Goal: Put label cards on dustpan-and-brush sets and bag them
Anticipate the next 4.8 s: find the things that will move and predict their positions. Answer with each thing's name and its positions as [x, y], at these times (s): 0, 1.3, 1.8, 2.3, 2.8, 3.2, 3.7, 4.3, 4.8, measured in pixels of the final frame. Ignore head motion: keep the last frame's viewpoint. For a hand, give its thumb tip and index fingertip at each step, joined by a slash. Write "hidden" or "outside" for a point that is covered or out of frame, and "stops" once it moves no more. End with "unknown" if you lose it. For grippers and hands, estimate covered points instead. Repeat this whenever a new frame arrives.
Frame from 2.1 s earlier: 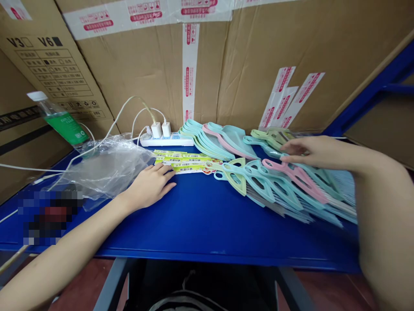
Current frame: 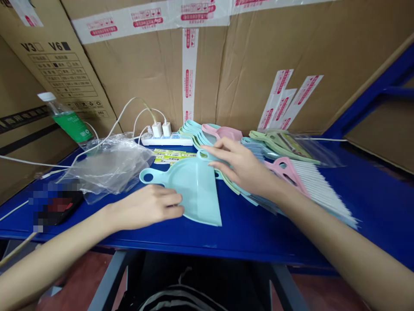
light blue dustpan: [194, 188] [187, 217] [187, 218] [185, 219] [184, 219] [183, 220] [178, 216] [170, 216] [170, 217]
light blue hand brush: [234, 180] [179, 209] [178, 209] [177, 209] [175, 210] [174, 212] [170, 209] [162, 208] [162, 209]
left hand: [177, 203]/[174, 212] [163, 192]/[158, 199] [165, 188]/[153, 199] [164, 193]/[152, 201] [163, 196]/[151, 201] [161, 199]/[149, 201] [155, 197]/[145, 203] [149, 201]/[139, 207] [148, 201]/[137, 208]
right hand: [209, 162]/[194, 153] [177, 203]/[170, 184] [176, 206]/[167, 185] [174, 214]/[166, 186] [171, 220]/[164, 189] [172, 222]/[165, 189] [174, 216]/[170, 183] [189, 181]/[190, 179] [187, 187]/[188, 175]

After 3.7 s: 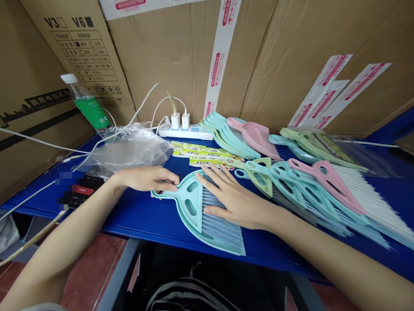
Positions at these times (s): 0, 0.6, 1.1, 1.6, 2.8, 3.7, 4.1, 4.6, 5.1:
light blue dustpan: [204, 213] [196, 212] [196, 213] [191, 213] [200, 214] stops
light blue hand brush: [198, 205] [191, 204] [190, 204] [186, 204] [193, 206] stops
yellow-green label card: [205, 162] [205, 162] [205, 162] [202, 164] [208, 186] [217, 209] stops
left hand: [180, 191]/[168, 195] [174, 195]/[162, 200] [173, 195]/[160, 200] [170, 195]/[157, 200] [174, 198]/[164, 201] [177, 197]/[164, 200] stops
right hand: [199, 212]/[191, 177] [215, 176]/[212, 174] [212, 183]/[209, 170] [216, 176]/[210, 169] [204, 198]/[211, 208] [211, 229]/[202, 182] [212, 228]/[201, 188] [210, 217]/[199, 209] [210, 216]/[200, 209]

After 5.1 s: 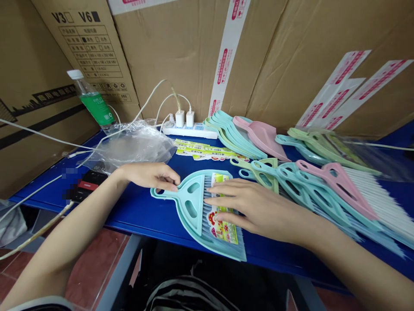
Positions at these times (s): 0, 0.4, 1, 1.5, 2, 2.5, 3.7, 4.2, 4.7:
light blue dustpan: [205, 214] [205, 214] [205, 214] [204, 214] [205, 214] [207, 214] [208, 199] [210, 193] [210, 190]
light blue hand brush: [199, 204] [198, 204] [198, 203] [198, 203] [198, 203] [201, 203] [203, 191] [205, 186] [205, 184]
yellow-green label card: [223, 210] [224, 210] [223, 210] [223, 209] [221, 208] [222, 208] [224, 197] [227, 192] [223, 189]
left hand: [180, 193]/[171, 197] [180, 194]/[170, 197] [181, 193]/[171, 197] [180, 193]/[170, 197] [180, 194]/[169, 196] [184, 195]/[170, 199] [182, 183]/[172, 190] [180, 168]/[175, 175] [148, 150]/[146, 140]
right hand: [215, 215]/[204, 207] [215, 216]/[204, 206] [215, 218]/[204, 207] [214, 211]/[204, 198] [209, 220]/[204, 178] [228, 173]/[213, 172] [222, 170]/[213, 152] [222, 173]/[211, 156] [220, 170]/[212, 162]

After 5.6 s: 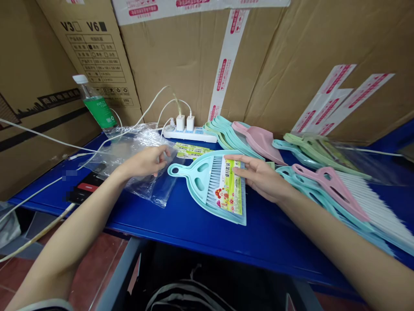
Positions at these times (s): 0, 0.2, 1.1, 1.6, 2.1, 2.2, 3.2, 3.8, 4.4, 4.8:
light blue dustpan: [211, 186] [209, 186] [208, 185] [206, 185] [206, 186] [206, 186] [205, 186] [204, 184] [202, 186] [199, 186]
light blue hand brush: [207, 178] [205, 178] [204, 178] [203, 178] [202, 178] [203, 178] [202, 178] [201, 177] [198, 178] [197, 178]
yellow-green label card: [231, 187] [230, 186] [227, 185] [225, 185] [225, 186] [225, 186] [224, 186] [224, 185] [221, 187] [219, 188]
clear plastic bag: [142, 171] [148, 174] [163, 175] [167, 179] [168, 181] [168, 181] [171, 180] stops
left hand: [166, 163]/[170, 160] [170, 163]/[173, 158] [151, 154]/[150, 155] [169, 160]/[174, 164] [161, 161]/[161, 168] [162, 162]/[161, 169] [167, 160]/[166, 167] [165, 161]/[168, 162] [165, 163]/[168, 165] [162, 163]/[168, 163]

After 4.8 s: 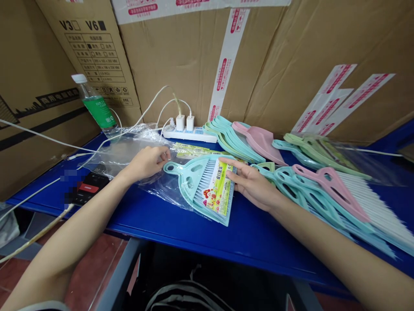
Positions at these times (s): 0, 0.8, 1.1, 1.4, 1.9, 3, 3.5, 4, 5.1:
light blue dustpan: [199, 187] [189, 185] [183, 181] [175, 179] [175, 179] [182, 188] [189, 188] stops
light blue hand brush: [197, 179] [187, 178] [182, 174] [174, 173] [173, 173] [178, 181] [186, 181] stops
yellow-green label card: [219, 188] [206, 188] [201, 184] [194, 183] [193, 183] [197, 197] stops
clear plastic bag: [171, 180] [174, 181] [178, 182] [179, 183] [179, 184] [184, 197] [191, 199] stops
left hand: [161, 163]/[168, 163] [158, 160]/[162, 158] [152, 155]/[157, 155] [146, 155]/[153, 152] [148, 157]/[155, 159] [153, 160]/[165, 162] [164, 156]/[176, 154] [166, 155]/[170, 157] [170, 159]/[172, 160]
right hand: [221, 172]/[214, 160] [218, 172]/[208, 162] [217, 176]/[211, 164] [218, 179]/[210, 168] [222, 192]/[204, 197] [222, 197]/[208, 205] [217, 206]/[208, 209] [216, 201]/[209, 202] [221, 186]/[215, 194]

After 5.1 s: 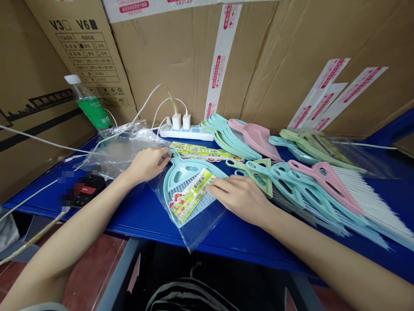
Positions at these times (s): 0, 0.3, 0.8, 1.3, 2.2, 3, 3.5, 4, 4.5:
light blue dustpan: [186, 186] [187, 186] [189, 185] [190, 184] [200, 183] [202, 183] [201, 182] [203, 182] [203, 178]
light blue hand brush: [184, 179] [185, 178] [187, 178] [187, 177] [198, 177] [200, 177] [200, 176] [202, 175] [204, 171]
yellow-green label card: [192, 195] [192, 195] [194, 194] [194, 194] [199, 196] [201, 197] [201, 196] [202, 194] [201, 189]
clear plastic bag: [188, 197] [188, 197] [191, 196] [192, 195] [202, 197] [204, 197] [204, 196] [204, 194] [204, 188]
left hand: [166, 159]/[168, 160] [165, 160]/[168, 160] [165, 160]/[167, 160] [167, 159]/[169, 158] [180, 167]/[186, 160] [177, 166]/[181, 162] [181, 169]/[188, 165] [183, 173]/[192, 160] [185, 168]/[188, 163]
right hand: [217, 184]/[211, 192] [215, 189]/[206, 191] [216, 201]/[202, 193] [221, 175]/[216, 171] [234, 183]/[217, 164] [223, 208]/[215, 168] [226, 203]/[218, 168] [225, 205]/[221, 169] [223, 201]/[225, 169]

